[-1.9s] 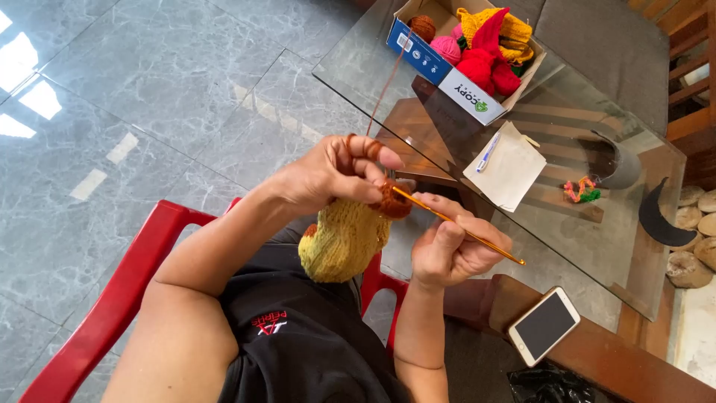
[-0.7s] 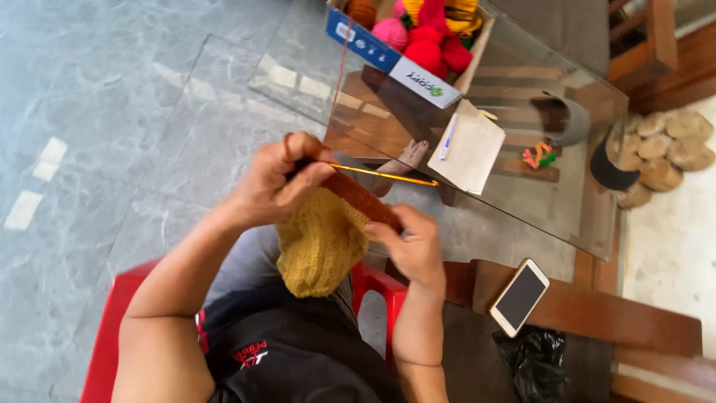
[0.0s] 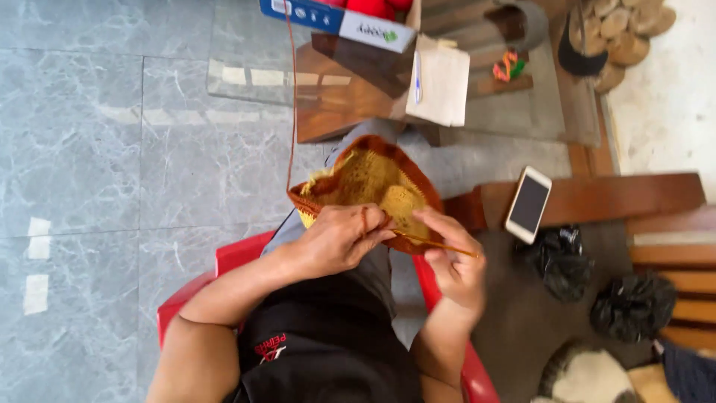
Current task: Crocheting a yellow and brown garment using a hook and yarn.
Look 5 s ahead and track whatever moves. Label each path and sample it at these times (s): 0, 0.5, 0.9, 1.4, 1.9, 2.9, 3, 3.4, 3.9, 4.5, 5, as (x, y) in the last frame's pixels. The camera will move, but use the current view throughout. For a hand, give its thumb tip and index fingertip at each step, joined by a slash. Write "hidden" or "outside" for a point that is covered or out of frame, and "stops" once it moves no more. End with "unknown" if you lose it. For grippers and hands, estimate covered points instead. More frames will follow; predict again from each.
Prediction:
yellow and brown crochet piece: (369, 188) (384, 230) (397, 254) (409, 246) (459, 208) (462, 225) (462, 222) (470, 218) (453, 217) stops
golden crochet hook: (431, 243) (430, 227) (464, 220) (461, 228) (541, 180) (550, 196) (557, 195) (549, 217) (556, 185) (524, 209) (552, 221)
left hand: (389, 235)/(377, 233) (374, 211)/(368, 210) (401, 187)/(405, 205) (437, 189)/(437, 196) (477, 155)/(466, 154) (514, 146)/(499, 166) (503, 129)/(482, 164) (523, 185)/(537, 136) (498, 186)/(521, 155) (497, 169)/(510, 135) (483, 174)/(493, 162)
right hand: (430, 255)/(423, 216) (444, 227)/(427, 225) (483, 221)/(464, 219) (444, 218)/(444, 219) (540, 171)/(526, 168) (567, 198)/(546, 195) (574, 199)/(556, 196) (542, 199)/(551, 200) (574, 184)/(562, 180) (515, 191)/(522, 191) (549, 217)/(541, 212)

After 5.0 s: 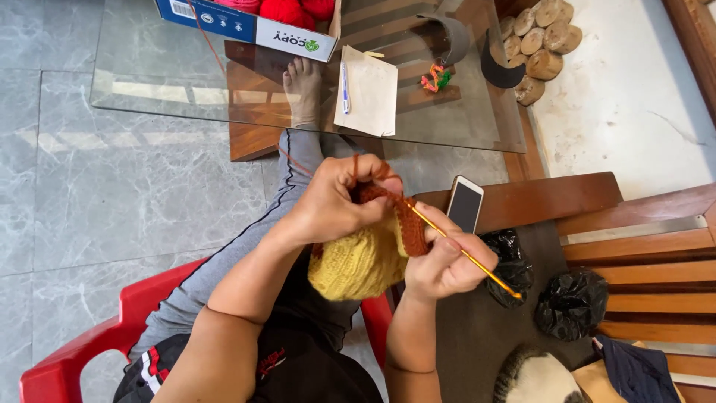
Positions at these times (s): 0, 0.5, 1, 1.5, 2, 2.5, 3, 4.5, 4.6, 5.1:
yellow and brown crochet piece: (360, 252) (356, 261) (357, 273) (355, 264) (356, 259) (357, 269) (356, 257) (355, 265) (356, 265) (373, 266)
golden crochet hook: (462, 250) (442, 223) (429, 231) (434, 232) (460, 231) (435, 234) (460, 240) (454, 214) (446, 207) (480, 222)
left hand: (392, 202)/(400, 189) (414, 216)/(410, 137) (415, 215)/(413, 141) (409, 226)/(408, 133) (396, 214)/(401, 137) (417, 222)/(423, 160) (396, 213)/(418, 152) (411, 217)/(424, 158) (412, 218)/(423, 159) (392, 192)/(380, 194)
right hand: (458, 247)/(452, 239) (439, 221)/(436, 219) (416, 212)/(423, 215) (420, 227)/(425, 223) (460, 230)/(456, 227) (422, 218)/(428, 218) (457, 242)/(454, 232) (456, 211)/(454, 209) (444, 205)/(443, 203) (491, 222)/(480, 223)

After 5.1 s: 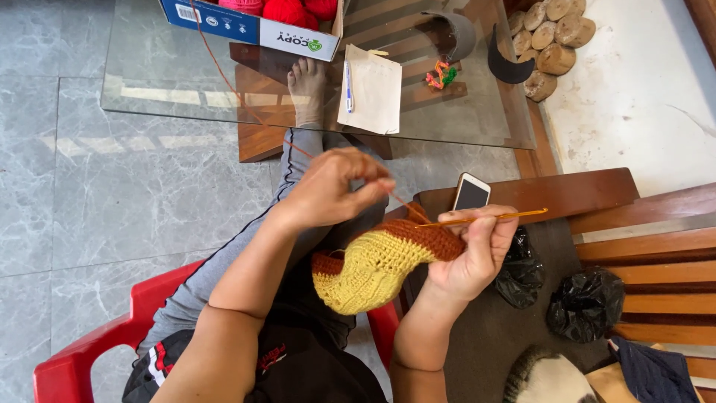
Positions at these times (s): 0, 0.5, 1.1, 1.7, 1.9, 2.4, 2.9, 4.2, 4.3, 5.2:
yellow and brown crochet piece: (375, 263) (363, 259) (366, 250) (365, 253) (365, 253) (368, 256) (364, 246) (365, 253) (365, 257) (363, 260)
golden crochet hook: (483, 218) (458, 229) (462, 201) (467, 198) (474, 208) (444, 227) (443, 225) (458, 213) (441, 219) (447, 217)
left hand: (392, 188)/(380, 190) (417, 217)/(419, 140) (408, 195)/(413, 157) (404, 196)/(414, 159) (403, 194)/(411, 158) (411, 179)/(409, 152) (399, 191)/(404, 156) (420, 204)/(393, 111) (419, 199)/(387, 112) (420, 210)/(410, 133)
right hand: (494, 218)/(483, 219) (442, 206)/(431, 205) (470, 203)/(473, 201) (479, 199)/(473, 196) (480, 206)/(474, 205) (439, 211)/(436, 219) (434, 219)/(438, 216) (452, 206)/(455, 208) (427, 195)/(429, 203) (439, 198)/(435, 200)

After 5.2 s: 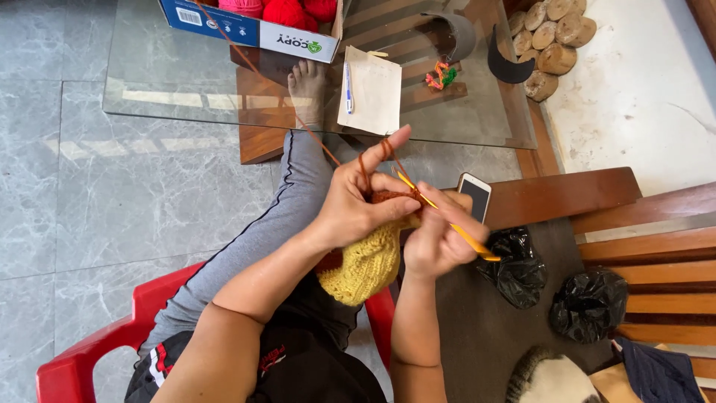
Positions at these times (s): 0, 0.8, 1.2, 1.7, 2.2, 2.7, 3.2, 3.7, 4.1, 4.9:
yellow and brown crochet piece: (362, 260) (358, 246) (364, 254) (367, 248) (367, 250) (365, 248) (365, 248) (365, 251) (364, 242) (364, 258)
golden crochet hook: (446, 216) (466, 231) (451, 212) (464, 197) (449, 204) (461, 200) (468, 209) (430, 225) (462, 228) (424, 206)
left hand: (419, 210)/(409, 133) (382, 196)/(403, 150) (410, 207)/(409, 137) (411, 203)/(415, 140) (410, 198)/(411, 146) (396, 195)/(405, 160) (395, 192)/(404, 161) (406, 176)/(406, 159) (398, 190)/(398, 161) (414, 197)/(380, 114)
right hand: (438, 198)/(434, 200) (469, 232)/(468, 229) (443, 206)/(446, 206) (475, 201)/(470, 198) (442, 204)/(450, 203) (477, 201)/(469, 198) (481, 208)/(472, 208) (427, 206)/(425, 212) (452, 210)/(453, 216) (409, 197)/(417, 200)

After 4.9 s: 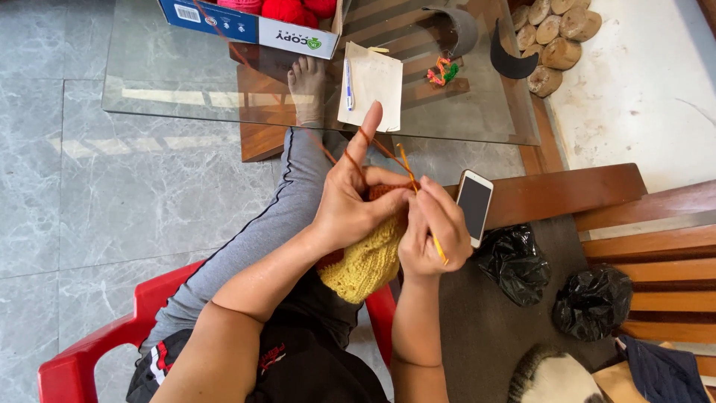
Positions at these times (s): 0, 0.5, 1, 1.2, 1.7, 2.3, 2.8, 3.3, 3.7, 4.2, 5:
golden crochet hook: (423, 205) (476, 233) (424, 208) (431, 210) (460, 234) (467, 237) (467, 234) (449, 208) (433, 209) (465, 197) (478, 212)
left hand: (412, 196)/(377, 111) (399, 195)/(400, 137) (418, 205)/(406, 124) (410, 207)/(406, 130) (388, 198)/(403, 149) (393, 198)/(402, 143) (385, 195)/(406, 150) (423, 214)/(405, 130) (411, 219)/(402, 131) (408, 199)/(412, 142) (401, 193)/(404, 147)
right hand: (408, 195)/(416, 199) (477, 230)/(477, 228) (414, 207)/(420, 209) (426, 211)/(429, 209) (456, 230)/(457, 228) (464, 239)/(465, 233) (465, 231)/(467, 228) (449, 211)/(450, 206) (414, 198)/(427, 209) (478, 199)/(475, 200) (487, 209)/(485, 207)

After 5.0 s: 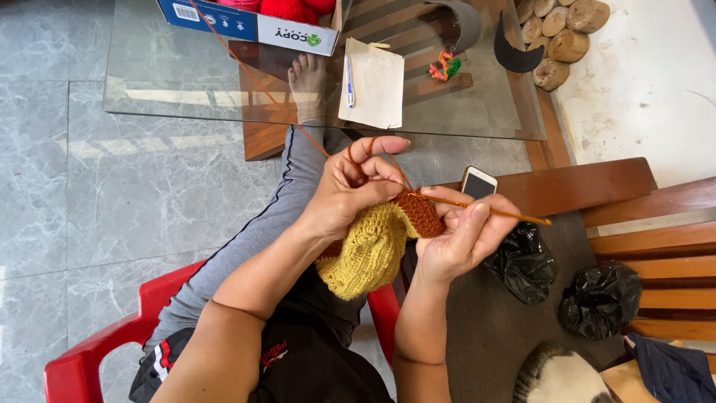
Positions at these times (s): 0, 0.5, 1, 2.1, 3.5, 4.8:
yellow and brown crochet piece: (367, 246) (364, 246) (364, 246) (365, 255) (363, 251) (361, 261)
golden crochet hook: (479, 208) (428, 202) (473, 211) (451, 230) (429, 207) (441, 208)
left hand: (400, 189)/(403, 142) (411, 189)/(400, 127) (404, 201)/(402, 169) (413, 205)/(363, 106) (403, 207)/(388, 118) (417, 215)/(398, 127)
right hand: (487, 205)/(485, 202) (421, 201)/(436, 207) (479, 213)/(483, 213) (448, 218)/(460, 224) (424, 208)/(431, 208) (438, 207)/(448, 208)

